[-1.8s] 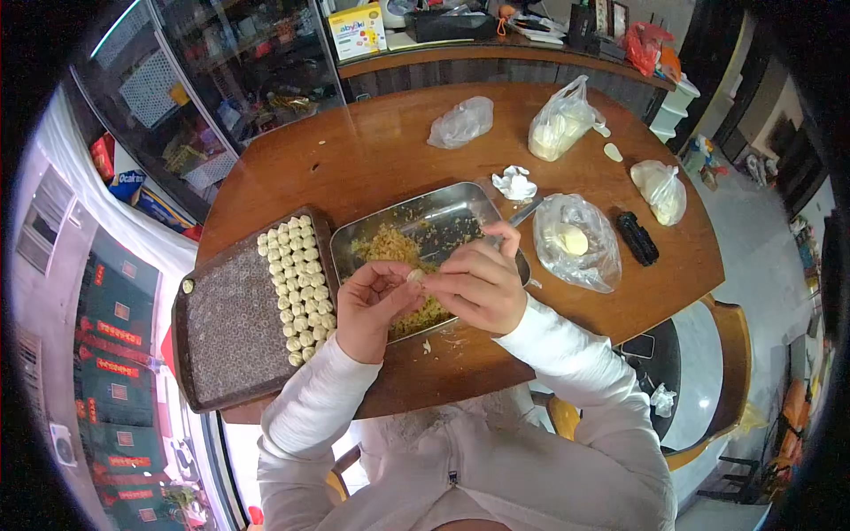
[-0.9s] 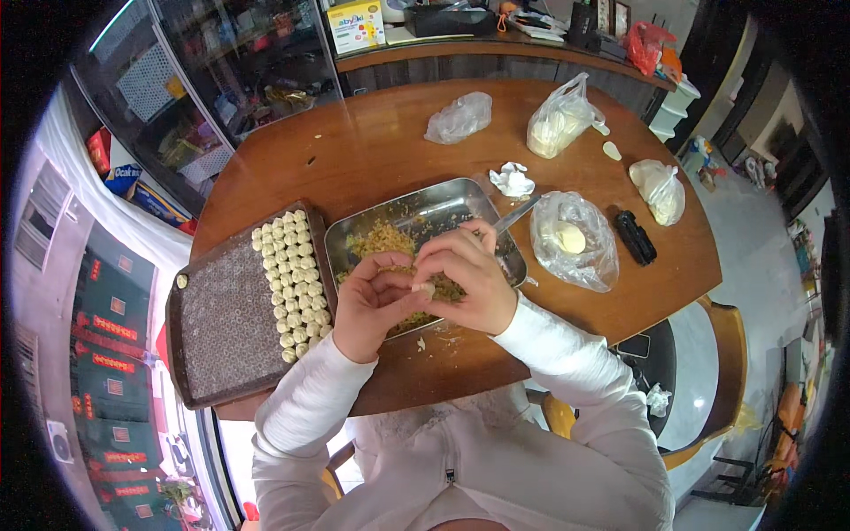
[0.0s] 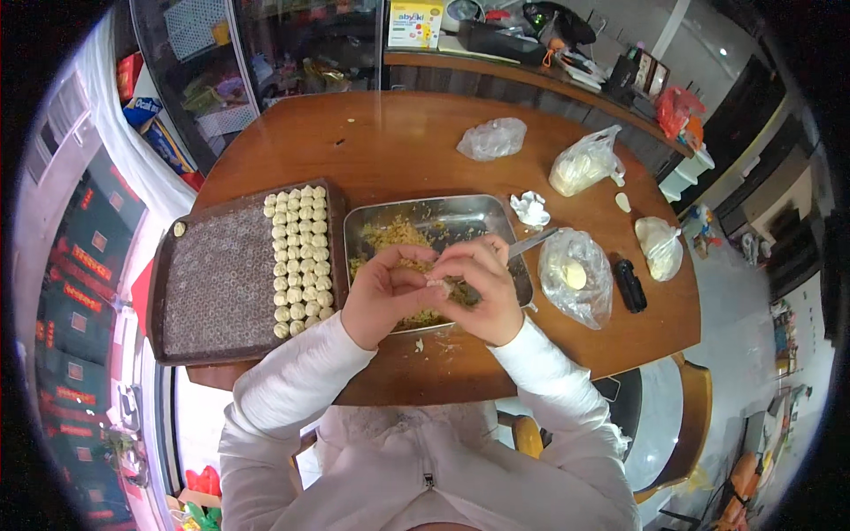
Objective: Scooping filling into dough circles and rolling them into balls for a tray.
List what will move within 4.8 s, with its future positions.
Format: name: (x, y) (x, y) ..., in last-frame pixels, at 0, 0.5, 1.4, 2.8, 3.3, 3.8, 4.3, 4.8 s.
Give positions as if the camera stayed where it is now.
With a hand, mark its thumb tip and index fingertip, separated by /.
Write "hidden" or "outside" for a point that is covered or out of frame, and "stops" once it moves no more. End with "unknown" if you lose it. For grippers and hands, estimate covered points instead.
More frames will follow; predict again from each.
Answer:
small pleated dough ball: (436, 284) (434, 282) (424, 275) (264, 229) (266, 229) stops
round dough wrapper: (575, 275) (575, 275) (575, 275) (575, 275) (575, 275) (574, 275) (572, 275) (515, 233)
left hand: (437, 289)/(430, 254) (437, 290)/(430, 256) (433, 285)/(424, 251) (266, 226)/(258, 216) (259, 225)/(255, 214) (243, 208)/(241, 200) (382, 209)/(381, 183) (429, 272)/(432, 240)
right hand: (439, 297)/(433, 273) (439, 299)/(432, 275) (434, 294)/(434, 259) (491, 244)/(491, 237) (615, 206)/(614, 202) (562, 268)/(565, 258) (563, 267)/(566, 259) (519, 230)/(524, 211)

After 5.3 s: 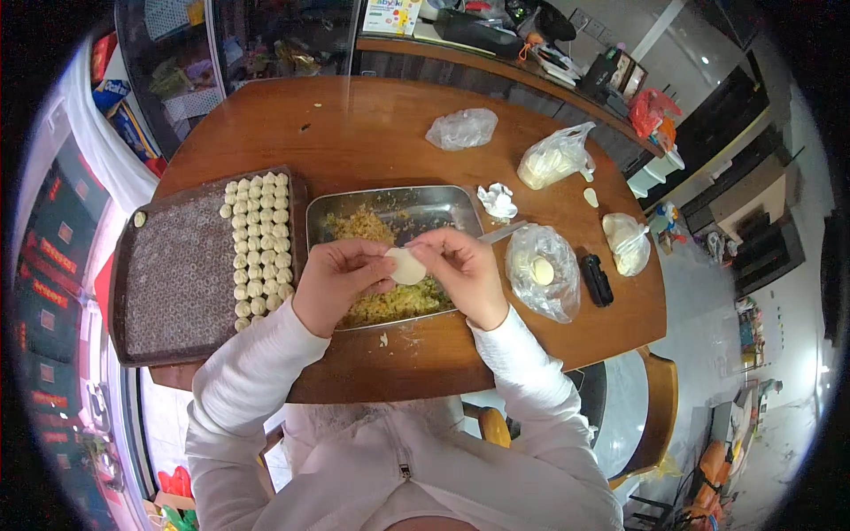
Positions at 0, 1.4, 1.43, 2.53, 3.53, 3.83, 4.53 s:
round dough wrapper: (405, 265) (364, 234) (364, 235) (369, 236) (370, 231) (375, 238) (401, 267)
flat metal filling spatula: (497, 235) (465, 247) (465, 246) (456, 236) (420, 264) (484, 222) (499, 242)
left hand: (386, 264)/(391, 254) (347, 231)/(356, 225) (347, 231)/(356, 224) (350, 235)/(362, 228) (347, 235)/(360, 227) (351, 240)/(362, 233) (382, 269)/(397, 261)
right hand: (416, 253)/(414, 246) (512, 209)/(507, 217) (507, 210)/(501, 220) (522, 207)/(506, 217) (440, 310)/(446, 289) (521, 217)/(512, 222) (443, 257)/(441, 240)

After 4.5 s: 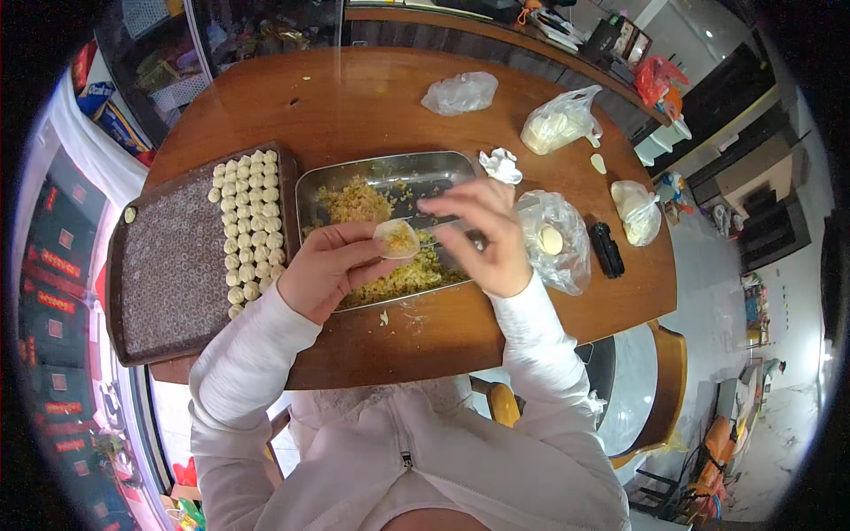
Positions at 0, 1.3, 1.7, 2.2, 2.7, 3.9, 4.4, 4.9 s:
right hand: (444, 227)/(441, 209) (423, 246)/(430, 241) (435, 234)/(439, 232) (421, 240)/(427, 237) (414, 244)/(418, 241) stops

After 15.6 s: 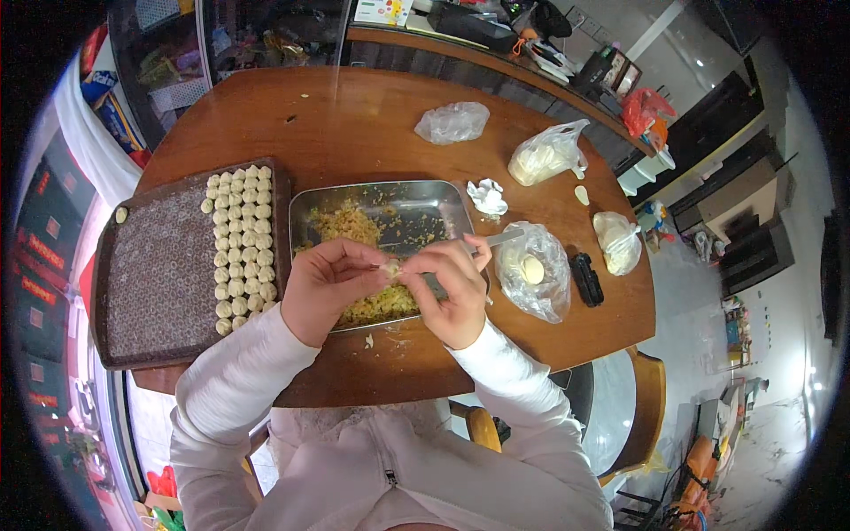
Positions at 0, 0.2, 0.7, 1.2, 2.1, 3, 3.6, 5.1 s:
left hand: (382, 278)/(379, 259) (382, 281)/(380, 261) (381, 280)/(383, 261) (384, 279)/(383, 258) (379, 276)/(386, 259) (391, 291)/(387, 250) (394, 295)/(390, 254) (380, 266)/(380, 246)
right hand: (410, 274)/(412, 269) (409, 274)/(410, 267) (409, 280)/(407, 272) (407, 276)/(408, 268) (406, 279)/(409, 268) (395, 291)/(393, 275) (400, 297)/(391, 278) (399, 296)/(416, 262)

